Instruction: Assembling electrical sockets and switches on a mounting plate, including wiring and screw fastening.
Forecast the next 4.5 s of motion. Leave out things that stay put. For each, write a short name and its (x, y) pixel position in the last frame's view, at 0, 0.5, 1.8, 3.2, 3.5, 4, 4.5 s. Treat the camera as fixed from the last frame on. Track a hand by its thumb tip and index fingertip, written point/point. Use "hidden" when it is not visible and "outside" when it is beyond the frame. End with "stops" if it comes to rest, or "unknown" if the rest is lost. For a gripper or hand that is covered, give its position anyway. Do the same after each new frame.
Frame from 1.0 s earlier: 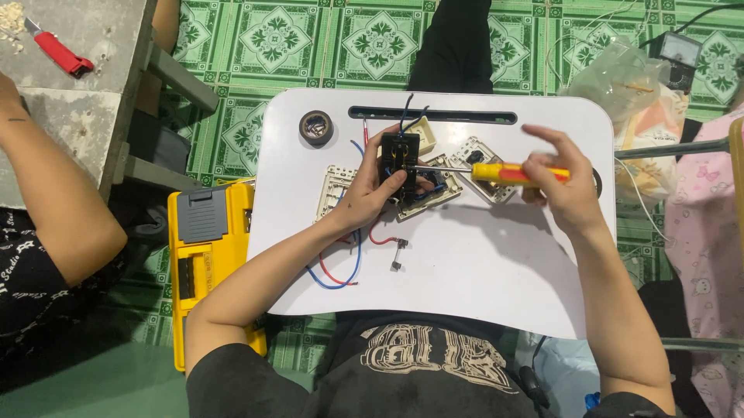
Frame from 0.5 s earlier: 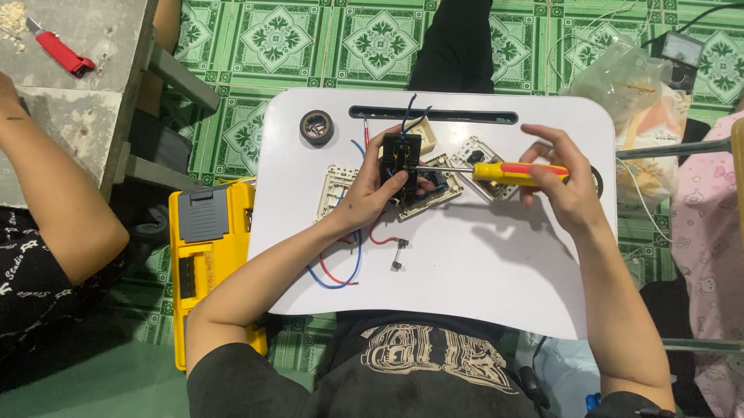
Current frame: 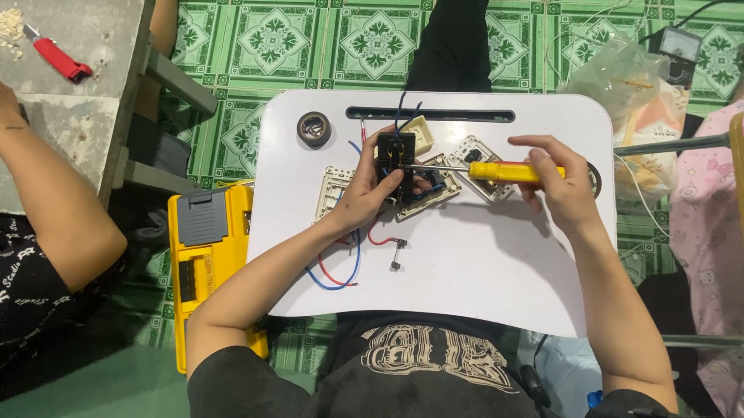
black socket module with blue wires: (395, 164) (398, 165) (395, 163) (406, 180) (407, 184) (402, 178) (404, 179)
yellow and red screwdriver: (486, 171) (484, 176) (487, 172) (490, 183) (482, 189) stops
left hand: (400, 172)/(397, 129) (401, 174)/(398, 131) (400, 173)/(396, 130) (409, 191)/(406, 142) stops
right hand: (536, 154)/(517, 140) (522, 158)/(512, 142) (507, 181)/(516, 139) (492, 202)/(494, 178) (481, 201)/(477, 183) stops

